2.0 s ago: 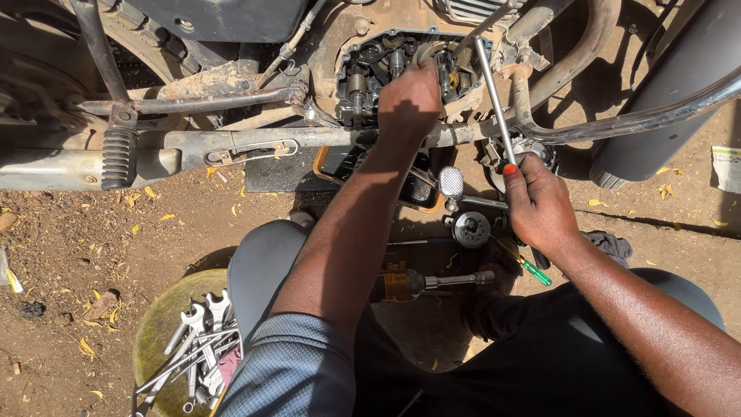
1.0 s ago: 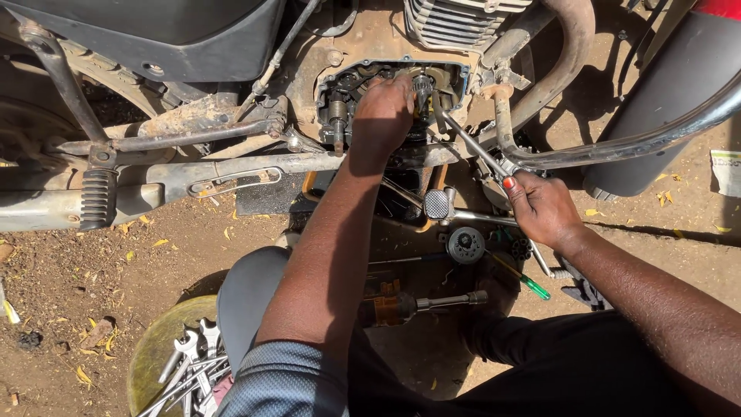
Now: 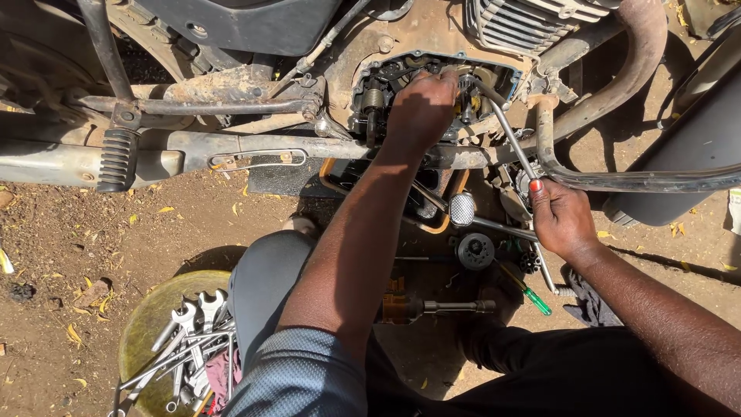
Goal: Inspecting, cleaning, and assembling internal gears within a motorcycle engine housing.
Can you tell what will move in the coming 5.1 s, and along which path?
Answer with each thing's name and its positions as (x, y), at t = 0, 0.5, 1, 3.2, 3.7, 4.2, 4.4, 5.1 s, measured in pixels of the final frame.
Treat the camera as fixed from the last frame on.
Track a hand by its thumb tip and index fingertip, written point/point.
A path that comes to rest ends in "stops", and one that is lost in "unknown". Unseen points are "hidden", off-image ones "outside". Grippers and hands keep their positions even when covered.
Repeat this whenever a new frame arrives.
metal T-handle wrench: (513, 141) (508, 140) (512, 138) (679, 289) (699, 304) (678, 293) (691, 291) (523, 96)
right hand: (532, 185)/(533, 205) (532, 185)/(533, 205) (533, 184)/(535, 204) outside/(729, 291) outside outside/(726, 294) outside/(740, 290) (507, 167)/(502, 189)

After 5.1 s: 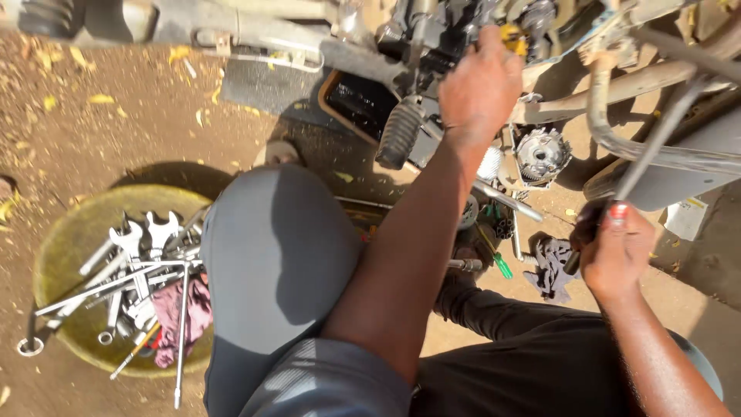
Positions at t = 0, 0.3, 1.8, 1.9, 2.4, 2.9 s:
metal T-handle wrench: (658, 139) (579, 142) (550, 158) stops
left hand: (508, 52)/(491, 33) (473, 36)/(481, 15) (521, 59)/(510, 36) (522, 74)/(500, 48) (524, 69)/(504, 45) (528, 70)/(514, 37)
right hand: (619, 209)/(594, 229) (577, 195)/(571, 225) (554, 201)/(549, 229) (555, 201)/(549, 229) (550, 200)/(546, 230) (550, 197)/(544, 227)

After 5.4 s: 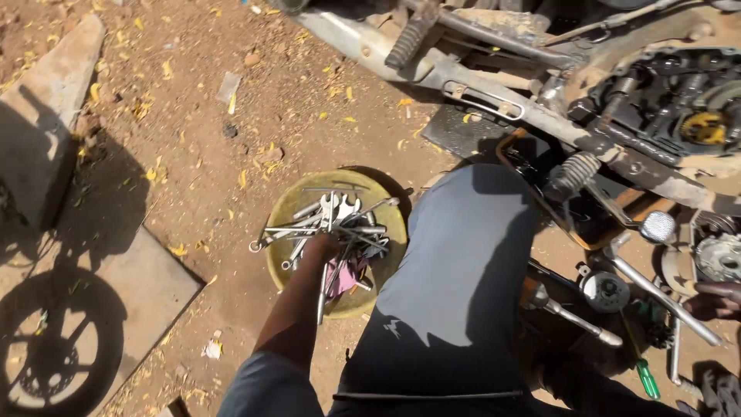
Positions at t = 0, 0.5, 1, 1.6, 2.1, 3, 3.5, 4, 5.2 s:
pink cloth rag: (343, 276) (307, 289) (403, 298) outside (641, 203) (670, 170) outside outside (703, 121)
small steel gear: hidden (682, 289) (692, 307) (683, 305) (676, 303) (667, 301) (694, 286) hidden (681, 253)
left hand: (341, 245)/(339, 246) (317, 264)/(310, 269) unknown

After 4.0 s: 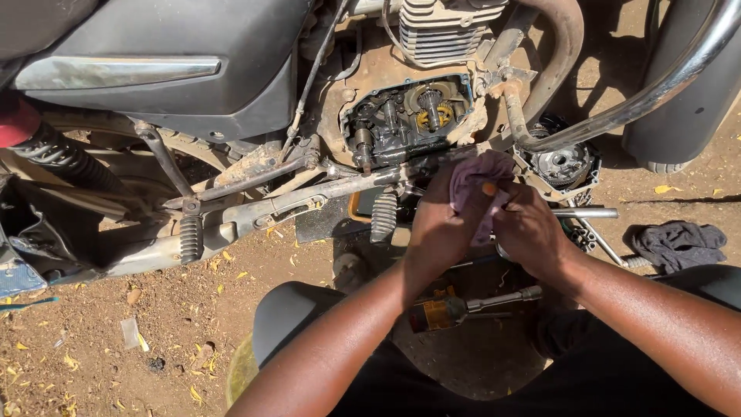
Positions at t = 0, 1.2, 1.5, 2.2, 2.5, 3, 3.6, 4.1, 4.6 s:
pink cloth rag: (480, 191) (427, 111) (428, 103) (431, 104) (434, 99) (432, 101) (395, 114) (477, 208) (391, 170)
left hand: (478, 178)/(480, 161) (432, 117)/(427, 109) (432, 110)/(425, 102) (434, 111)/(426, 110) (438, 104)/(424, 87) (437, 109)/(423, 101) (394, 91)/(379, 88) (466, 205)/(475, 180) (388, 158)/(384, 142)
right hand: (498, 219)/(496, 228) (458, 239)/(453, 228) (457, 242)/(453, 231) (465, 243)/(461, 234) (462, 244)/(460, 237) (463, 246)/(460, 238) (463, 251)/(463, 224) (487, 199)/(479, 204) (485, 184)/(486, 185)

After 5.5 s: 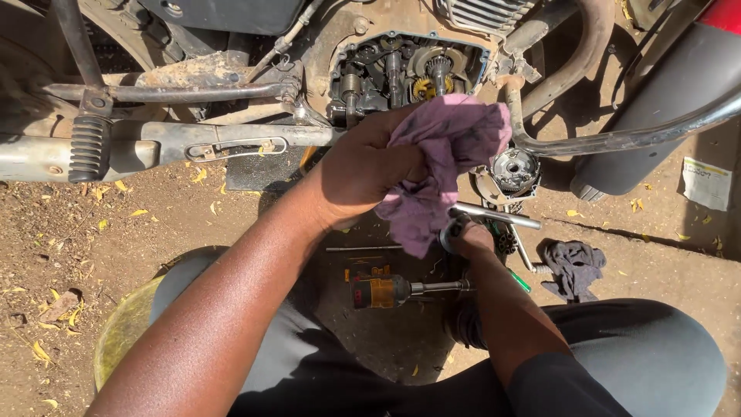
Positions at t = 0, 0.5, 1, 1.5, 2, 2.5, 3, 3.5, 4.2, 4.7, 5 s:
pink cloth rag: (442, 160) (459, 157) (520, 218) (480, 221) (487, 210) (504, 227) (473, 169) (536, 267) (461, 309) (529, 238) (534, 236)
small steel gear: hidden (454, 239) (536, 223) (522, 219) (507, 215) (519, 207) (478, 259) (563, 234) (524, 242) (497, 210) (505, 225)
left hand: (418, 163)/(456, 129) (427, 168)/(456, 141) (532, 208)/(544, 182) (494, 227)/(472, 232) (477, 172)/(491, 176) (514, 180)/(514, 193) (470, 140)/(462, 138) (567, 282)/(574, 190) (557, 271)/(551, 215) (520, 266)/(522, 217) (518, 277)/(524, 219)
right hand: (448, 240)/(467, 226) (461, 258)/(463, 232) (514, 239)/(527, 197) (481, 245)/(508, 216) (492, 237)/(513, 191) (506, 235)/(519, 191) (494, 287)/(477, 232) (608, 253)/(554, 229) (494, 259)/(474, 255) (544, 221)/(521, 211) (520, 239)/(515, 230)

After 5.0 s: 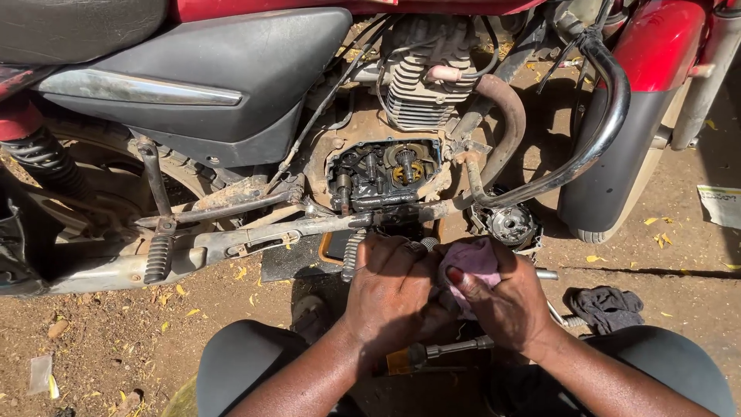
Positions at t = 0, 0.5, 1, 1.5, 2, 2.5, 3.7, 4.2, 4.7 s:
pink cloth rag: (469, 269) (477, 260) (465, 259) (463, 273) (497, 242) (471, 241) (415, 287) (347, 231) (360, 249)
small steel gear: (431, 261) (447, 281) (437, 237) (438, 245) (441, 254) (437, 256) (365, 198) (215, 169) (256, 167)
left hand: (451, 305)/(438, 254) (452, 302)/(437, 262) (424, 252)/(442, 233) (431, 257)/(453, 266) (416, 249)/(437, 262) (424, 242)/(447, 257) (349, 207)/(372, 192) (194, 180)/(231, 166) (233, 179)/(270, 163)
right hand: (456, 273)/(454, 266) (458, 272)/(459, 264) (480, 269)/(462, 240) (441, 278)/(447, 248) (483, 239)/(490, 220) (475, 226)/(465, 218) (436, 284)/(436, 288) (500, 252)/(489, 251) (480, 263)/(478, 260)

